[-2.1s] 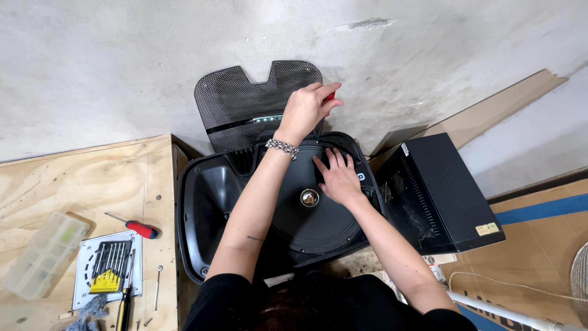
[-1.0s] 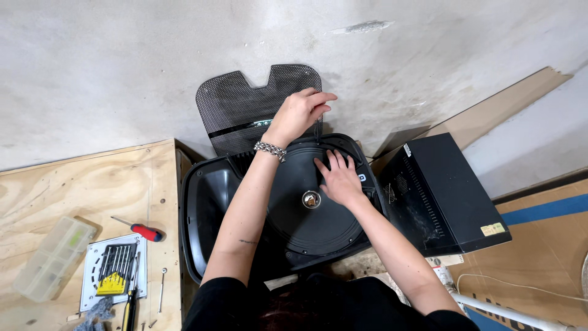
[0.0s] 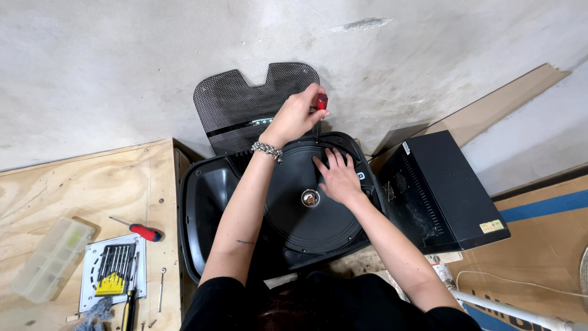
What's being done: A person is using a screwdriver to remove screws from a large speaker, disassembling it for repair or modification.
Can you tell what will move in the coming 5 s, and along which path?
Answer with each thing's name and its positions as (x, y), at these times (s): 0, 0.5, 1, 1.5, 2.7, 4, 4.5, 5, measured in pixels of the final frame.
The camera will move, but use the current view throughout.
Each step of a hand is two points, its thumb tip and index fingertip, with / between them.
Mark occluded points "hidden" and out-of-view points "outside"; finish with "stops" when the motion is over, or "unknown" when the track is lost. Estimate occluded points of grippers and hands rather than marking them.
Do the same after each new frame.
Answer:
screwdriver with translucent red handle: (321, 109) (316, 112) (314, 111) (310, 113) (313, 113) (306, 108) (262, 115) (126, 228)
small dark screw: hidden hidden hidden hidden hidden (320, 141) (298, 141) (183, 211)
left hand: (326, 113)/(325, 96) (321, 118)/(322, 105) (329, 115)/(315, 106) (313, 111)/(324, 104) (315, 117)/(330, 97) (312, 108)/(311, 84) (269, 116)/(256, 89) (123, 232)/(70, 228)

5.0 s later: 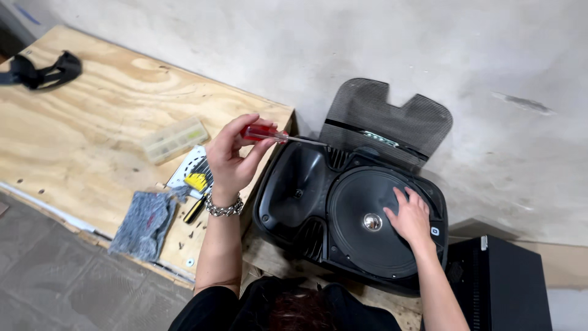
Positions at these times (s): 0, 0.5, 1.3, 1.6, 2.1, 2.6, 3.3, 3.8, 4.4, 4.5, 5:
screwdriver with translucent red handle: (278, 136) (146, 214) (52, 283) (68, 275) (68, 277) (131, 234) (326, 190) (343, 152) (352, 143) stops
small dark screw: (326, 148) (210, 195) (146, 220) (160, 217) (201, 240) stops
left hand: (272, 138)/(255, 113) (132, 222)/(99, 215) (23, 304)/outside (49, 292)/(11, 300) (54, 290)/(18, 298) (115, 245)/(83, 244) (319, 191)/(307, 171) (344, 151)/(342, 122) (354, 147)/(359, 120) (356, 148)/(361, 122) (357, 142)/(362, 118)
right hand: (385, 210)/(395, 190) (253, 201)/(244, 183) (154, 223)/(152, 211) (170, 219)/(168, 212) (205, 239)/(205, 238) (233, 209)/(229, 210) (353, 236)/(354, 226) (330, 244)/(330, 223) stops

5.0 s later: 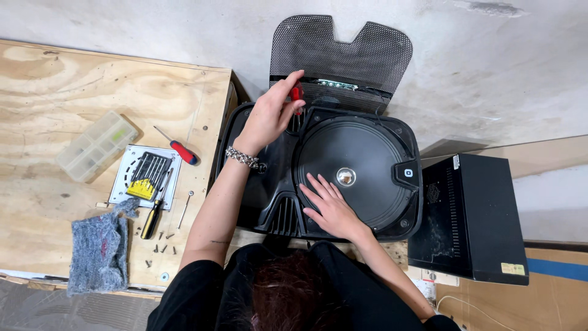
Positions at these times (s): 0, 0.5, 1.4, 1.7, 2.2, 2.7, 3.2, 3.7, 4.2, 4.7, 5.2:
left hand: (302, 101)/(301, 70) (311, 100)/(310, 77) (303, 95)/(299, 75) (298, 102)/(309, 68) (314, 102)/(304, 77) (309, 94)/(308, 73) (308, 94)/(306, 71) (307, 95)/(306, 71) (308, 96)/(309, 72) (309, 99)/(311, 74) (309, 103)/(311, 78)

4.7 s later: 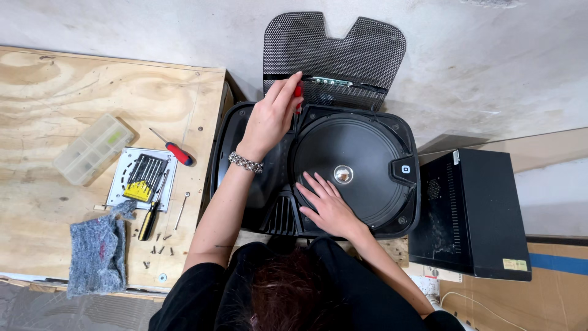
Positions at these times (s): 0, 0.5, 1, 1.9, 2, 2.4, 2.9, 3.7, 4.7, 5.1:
screwdriver with translucent red handle: (298, 97) (299, 99) (299, 101) (300, 100) (299, 97) (311, 106) (304, 96) (307, 93) (314, 98) (310, 102)
left hand: (301, 98)/(302, 72) (302, 101)/(303, 76) (302, 103)/(304, 78) (302, 100)/(306, 77) (301, 97)/(303, 75) (313, 106)/(329, 91) (305, 95)/(315, 79) (310, 93)/(318, 75) (316, 99)/(333, 86) (311, 85)/(316, 65)

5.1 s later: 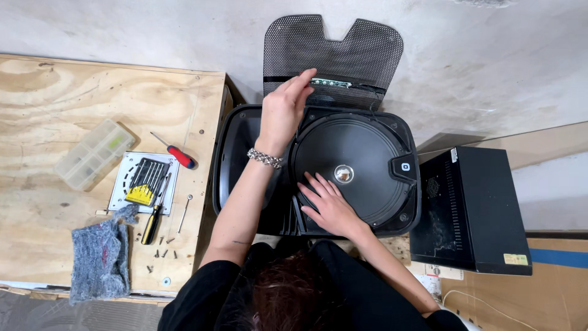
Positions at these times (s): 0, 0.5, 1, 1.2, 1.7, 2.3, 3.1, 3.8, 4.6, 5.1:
screwdriver with translucent red handle: (312, 104) (306, 109) (309, 115) (308, 115) (303, 103) (305, 102) (304, 100) (302, 100) (304, 94) (307, 109)
left hand: (312, 88)/(317, 69) (312, 109)/(325, 101) (313, 114)/(332, 110) (313, 116)/(326, 112) (306, 106)/(319, 97) (314, 104)/(321, 90) (308, 102)/(322, 89) (308, 99)/(319, 87) (311, 93)/(314, 71) (314, 104)/(325, 95)

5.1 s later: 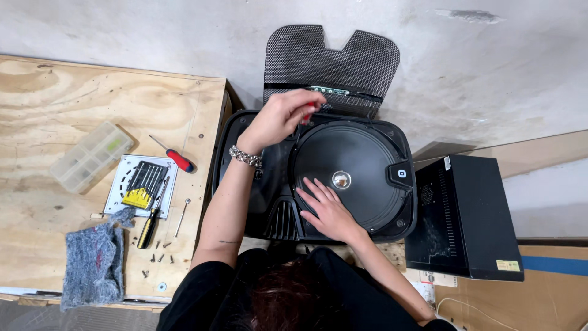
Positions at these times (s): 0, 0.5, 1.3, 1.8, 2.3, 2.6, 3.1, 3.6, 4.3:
screwdriver with translucent red handle: (309, 113) (309, 110) (300, 121) (286, 94) (298, 109) (304, 103) (303, 109) (315, 125) (306, 115)
left hand: (315, 109)/(326, 100) (314, 112)/(326, 104) (308, 123)/(318, 118) (294, 88)/(288, 72) (305, 105)/(315, 89) (313, 108)/(312, 90) (312, 112)/(324, 95) (316, 124)/(334, 110) (309, 110)/(327, 93)

